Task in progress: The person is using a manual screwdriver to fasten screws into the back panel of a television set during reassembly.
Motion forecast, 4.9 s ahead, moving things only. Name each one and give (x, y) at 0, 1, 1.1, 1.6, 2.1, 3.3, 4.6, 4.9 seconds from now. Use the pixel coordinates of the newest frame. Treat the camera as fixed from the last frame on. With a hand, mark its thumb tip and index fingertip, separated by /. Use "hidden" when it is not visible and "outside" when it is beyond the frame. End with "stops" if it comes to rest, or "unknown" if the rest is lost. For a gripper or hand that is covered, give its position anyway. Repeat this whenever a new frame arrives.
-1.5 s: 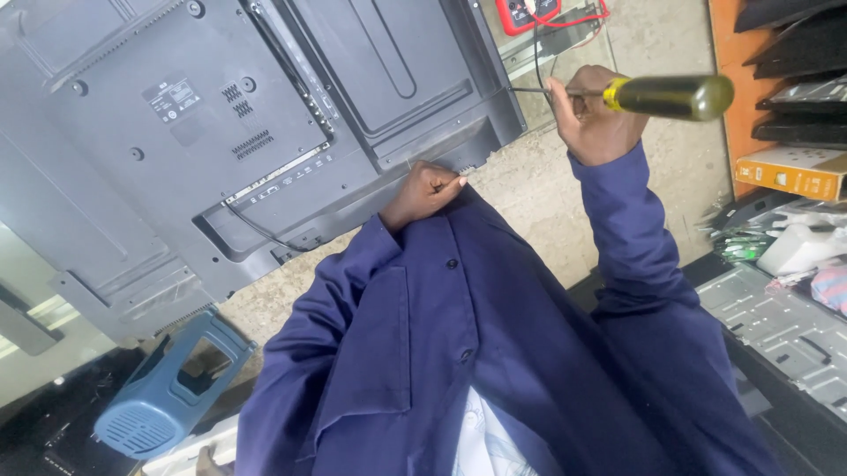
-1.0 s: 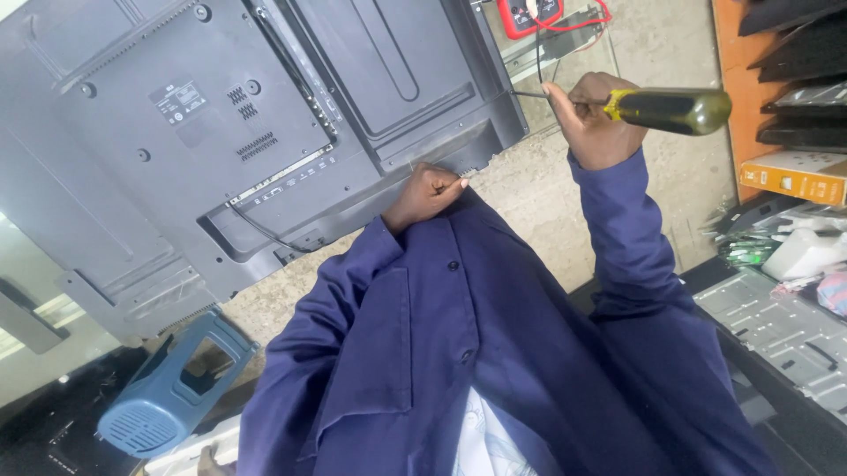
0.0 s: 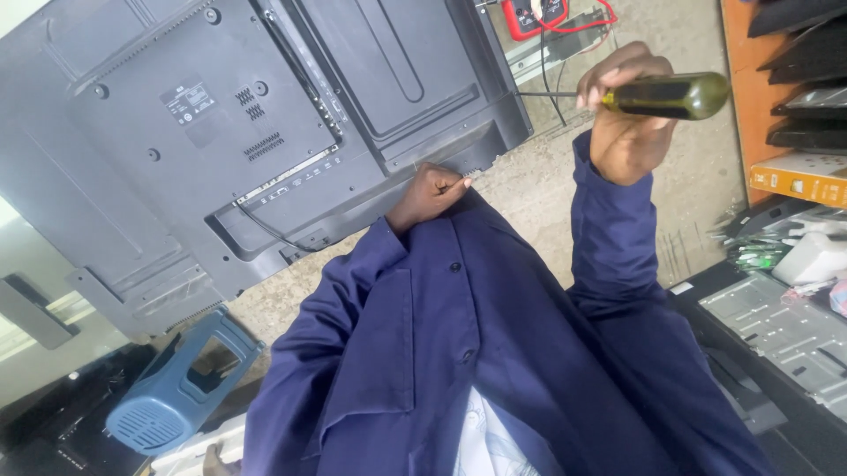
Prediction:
long screwdriver with yellow and black handle: (617, 97) (611, 115) (619, 121) (628, 112) (620, 116) (616, 77) (604, 219) (612, 225)
handful of small screws: (446, 186) (445, 185) (445, 185) (445, 185) (445, 187) (392, 172) (356, 189) hidden
left hand: (472, 180)/(436, 192) (471, 179)/(437, 191) (472, 178)/(437, 191) (472, 179)/(437, 191) (472, 179)/(436, 192) (383, 143)/(406, 143) (368, 186)/(376, 152) (373, 187)/(374, 168)
right hand: (658, 113)/(609, 85) (641, 132)/(682, 98) (633, 124)/(711, 104) (690, 155)/(686, 94) (713, 139)/(645, 118) (572, 83)/(567, 84) (551, 208)/(580, 209) (557, 214)/(586, 210)

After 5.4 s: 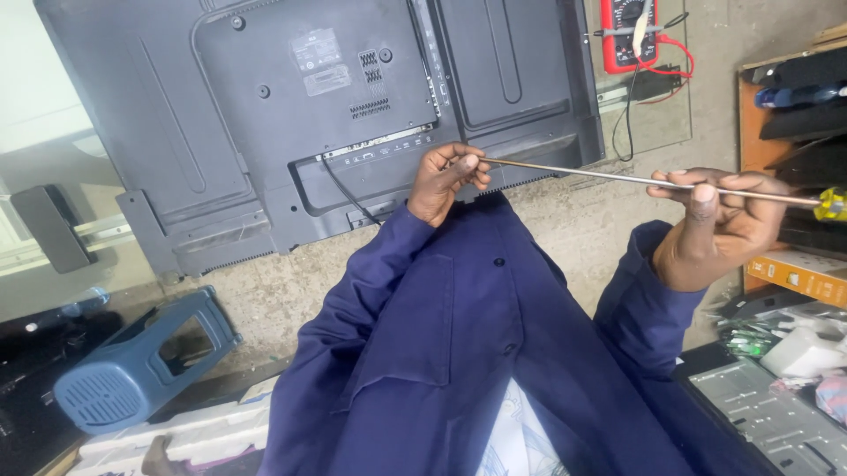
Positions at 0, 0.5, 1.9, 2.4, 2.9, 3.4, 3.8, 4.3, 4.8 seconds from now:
long screwdriver with yellow and black handle: (757, 194) (821, 221) (711, 197) (722, 185) (734, 179) (734, 166) (719, 188) (744, 161) (746, 162)
small dark screw: (479, 159) (565, 126) (619, 147) (620, 146) (619, 145) (621, 144) (615, 147) hidden hidden
left hand: (477, 159)/(483, 155) (478, 158)/(492, 163) (475, 160)/(477, 177) (474, 160)/(471, 176) stops
right hand: (708, 182)/(728, 185) (754, 190)/(768, 199) (659, 162)/(676, 176) (676, 163)/(675, 162) (681, 161)/(686, 155) (687, 150)/(674, 164) (686, 151)/(683, 187) (782, 201)/(763, 117) (744, 144)/(788, 141)

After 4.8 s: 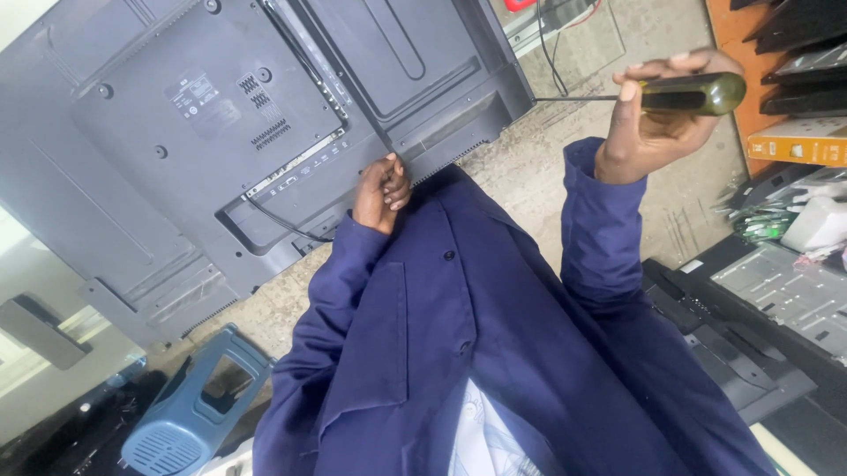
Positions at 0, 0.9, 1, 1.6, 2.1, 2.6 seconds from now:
left hand: (393, 157)/(396, 174) (392, 156)/(395, 174) (392, 157)/(395, 175) (393, 156)/(396, 173) (380, 159)/(391, 166) (363, 185)/(382, 167)
right hand: (636, 76)/(680, 61) (753, 117)/(681, 93) (718, 128)/(680, 87) (749, 121)/(694, 96) (740, 124)/(714, 86) (695, 104)/(689, 76)

